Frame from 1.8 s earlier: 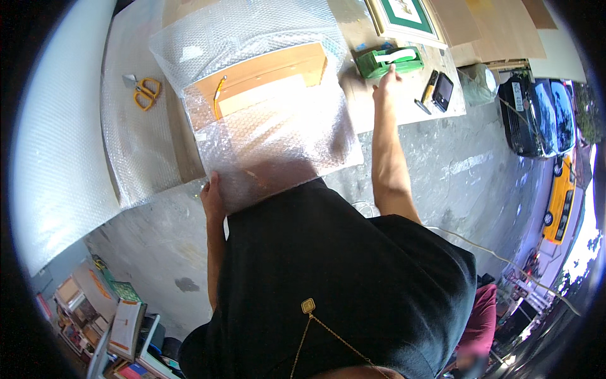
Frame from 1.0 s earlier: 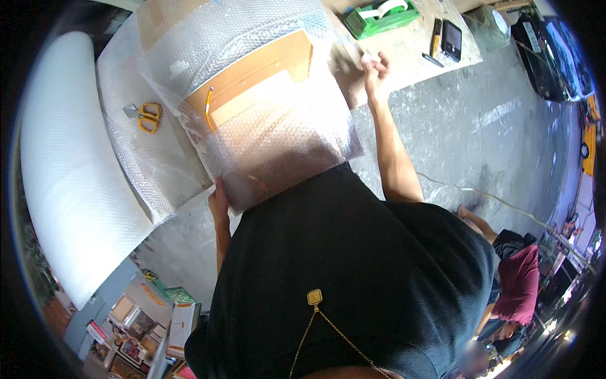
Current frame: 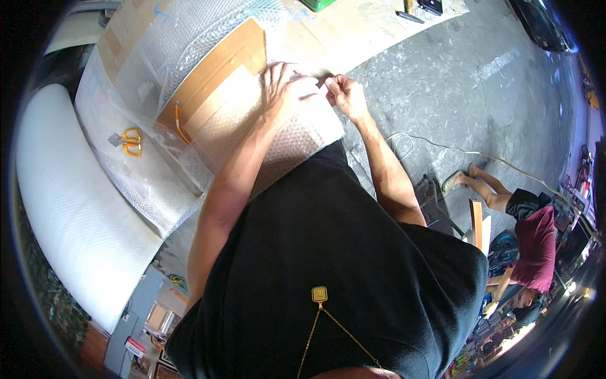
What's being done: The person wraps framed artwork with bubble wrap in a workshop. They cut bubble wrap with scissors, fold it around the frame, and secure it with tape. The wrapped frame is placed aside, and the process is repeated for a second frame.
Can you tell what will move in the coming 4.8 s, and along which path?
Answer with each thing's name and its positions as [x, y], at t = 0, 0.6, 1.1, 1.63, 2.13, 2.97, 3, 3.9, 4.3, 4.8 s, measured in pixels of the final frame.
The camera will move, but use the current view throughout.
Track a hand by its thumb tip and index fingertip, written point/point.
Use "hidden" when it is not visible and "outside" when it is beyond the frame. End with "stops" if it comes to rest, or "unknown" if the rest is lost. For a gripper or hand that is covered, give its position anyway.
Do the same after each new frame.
picture frame with brown backing: [241, 109] [240, 111] [250, 109] [207, 80] [189, 98] [206, 85] [205, 85] [202, 92] [203, 97] [200, 102]
cut sheet of bubble wrap: [229, 95] [221, 91] [231, 81] [204, 82] [193, 114] [219, 99] [218, 100] [215, 101] [221, 113] [233, 123]
left hand: [315, 97]/[314, 84] [318, 99]/[312, 77] [178, 53]/[163, 38] [110, 122]/[108, 113] [209, 170]/[204, 178] [187, 153]/[181, 153] [191, 154]/[185, 154] [232, 177]/[214, 165] [244, 205]/[235, 204] [275, 230]/[272, 234]
right hand: [328, 81]/[328, 90] [321, 105]/[312, 110] [318, 149]/[310, 147] [283, 63]/[281, 67] [206, 28]/[205, 20] [298, 79]/[294, 74] [300, 81]/[295, 75] [220, 152]/[207, 161] [218, 154]/[208, 157] [212, 163]/[210, 157]

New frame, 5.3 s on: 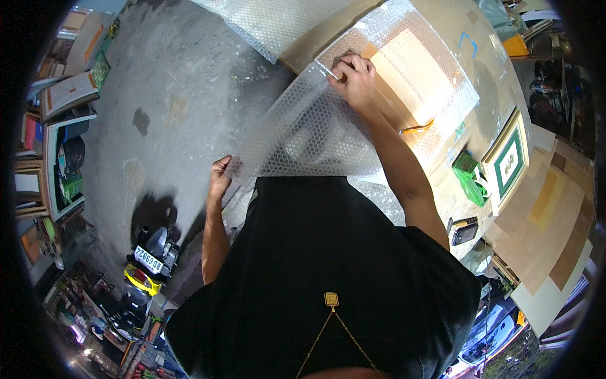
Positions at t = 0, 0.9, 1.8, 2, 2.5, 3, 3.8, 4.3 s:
picture frame with brown backing: [400, 78] [409, 73] [399, 68] [402, 68] [401, 70] [400, 73] [377, 84] [386, 84]
cut sheet of bubble wrap: [360, 109] [399, 82] [397, 67] [399, 67] [400, 69] [398, 72] [374, 87] [383, 87]
left hand: [237, 165]/[238, 167] [326, 37]/[331, 40] [395, 11]/[389, 14] [399, 9]/[389, 12] [397, 11]/[391, 5] [395, 7]/[387, 4] outside [379, 1]/[371, 3]
right hand: [331, 79]/[337, 73] [332, 81]/[329, 65] [385, 20]/[399, 19] [395, 19]/[401, 18] [401, 19]/[404, 17] [403, 20]/[404, 15] [469, 184]/[460, 178] [447, 174]/[444, 177]

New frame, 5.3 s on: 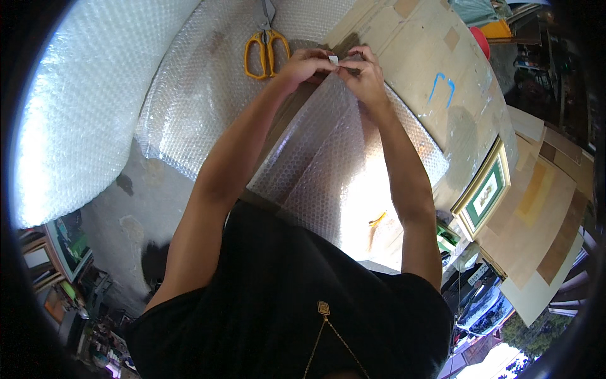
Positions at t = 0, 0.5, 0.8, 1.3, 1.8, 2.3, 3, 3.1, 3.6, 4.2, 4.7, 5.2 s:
picture frame with brown backing: [348, 166] [351, 163] [350, 162] [332, 148] [335, 149] [341, 155] [344, 166] [345, 164] [352, 163] [357, 177] stops
cut sheet of bubble wrap: [346, 166] [348, 166] [348, 164] [335, 157] [334, 158] [338, 165] [338, 172] [341, 170] [349, 172] [355, 193] [345, 193] [341, 206]
piece of tape: hidden hidden hidden hidden hidden [384, 185] [278, 125] hidden hidden hidden hidden hidden
left hand: [333, 58]/[333, 59] [332, 65]/[317, 63] [339, 68]/[335, 68] [322, 51]/[312, 49] [248, 140]/[246, 137] [260, 144]/[259, 142] [276, 127]/[273, 117] [284, 125]/[278, 116] [277, 128]/[270, 130] [310, 207]/[311, 188] [273, 220]/[269, 207] [266, 243]/[281, 237]
right hand: [337, 70]/[337, 63] [334, 70]/[337, 46] [340, 68]/[345, 47] [434, 228]/[434, 235] [430, 227]/[430, 223] [371, 193]/[375, 190] [286, 134]/[281, 117] [284, 134]/[278, 108] [300, 153]/[313, 134] [360, 246]/[369, 242] stops

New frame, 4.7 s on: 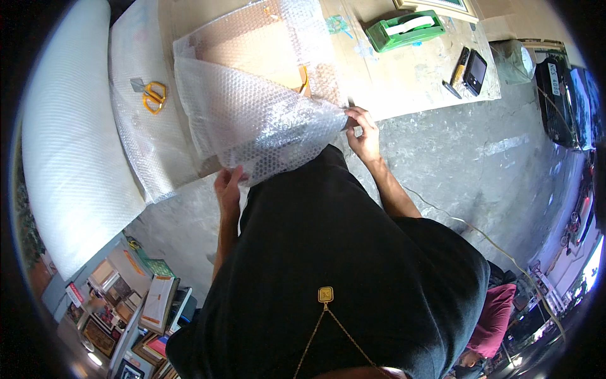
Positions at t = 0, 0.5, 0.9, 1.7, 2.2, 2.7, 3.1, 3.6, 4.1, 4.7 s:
picture frame with brown backing: [258, 78] [258, 78] [258, 78] [255, 75] [255, 82] [252, 86] [255, 87] [253, 90] [248, 88] [248, 84]
cut sheet of bubble wrap: [263, 95] [254, 105] [255, 105] [252, 93] [254, 97] [253, 99] [255, 98] [252, 114] [250, 109] [247, 110]
left hand: [240, 166]/[234, 161] [233, 184]/[240, 170] [239, 190]/[246, 177] [313, 122]/[309, 112] [316, 116]/[322, 112] [324, 117]/[322, 109] [327, 115]/[337, 96] [331, 108]/[341, 91] [329, 103]/[337, 84] [329, 106]/[340, 83]
right hand: [348, 128]/[347, 114] [347, 124]/[339, 108] [340, 102]/[344, 97] [326, 114]/[335, 109] [329, 131]/[339, 120] [326, 123]/[347, 121] [316, 136]/[344, 130] [259, 191]/[286, 172] [237, 205]/[283, 190] [232, 206]/[237, 196]

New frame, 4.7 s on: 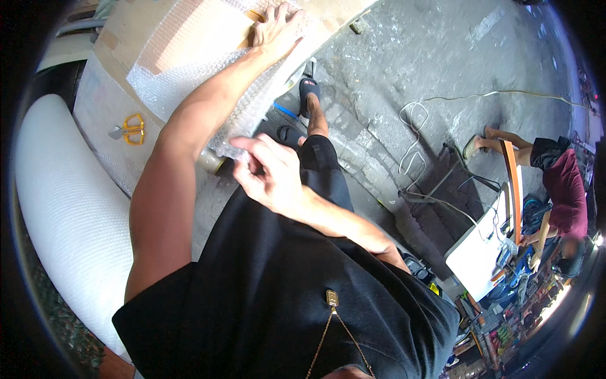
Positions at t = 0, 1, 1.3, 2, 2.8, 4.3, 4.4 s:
picture frame with brown backing: [210, 57] [212, 30] [212, 30] [212, 41] [217, 48] [226, 53] [225, 53]
cut sheet of bubble wrap: [214, 64] [214, 16] [208, 13] [214, 38] [218, 46] [228, 52] [227, 52]
left hand: [300, 37]/[296, 11] outside outside outside [206, 0]/[206, 5] outside outside
right hand: [241, 160]/[236, 136] outside outside outside outside outside outside

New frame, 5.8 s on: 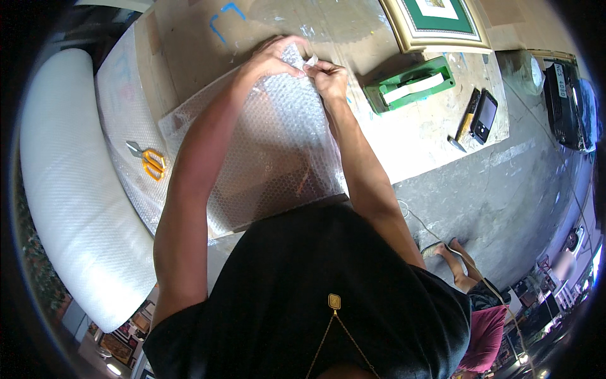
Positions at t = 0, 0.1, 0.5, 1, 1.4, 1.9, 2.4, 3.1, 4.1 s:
picture frame with brown backing: [254, 144] [254, 145] [256, 144] [257, 150] [264, 167] [260, 159] [262, 154] stops
cut sheet of bubble wrap: [258, 142] [258, 143] [259, 142] [260, 148] [267, 166] [260, 159] [262, 154] stops
left hand: [296, 74]/[301, 48] [297, 73]/[298, 40] [295, 74]/[284, 40] [304, 76]/[296, 48] [302, 81]/[314, 52] [297, 74]/[288, 69] [301, 64]/[286, 62] [300, 61]/[286, 60] [296, 61]/[283, 59]
right hand: [304, 68]/[309, 69] [305, 66]/[312, 64] [312, 57]/[311, 67] [306, 75]/[297, 69] [304, 87]/[295, 88] [472, 100]/[490, 97] [474, 96]/[487, 96] [490, 110]/[492, 108] [482, 106]/[485, 110]

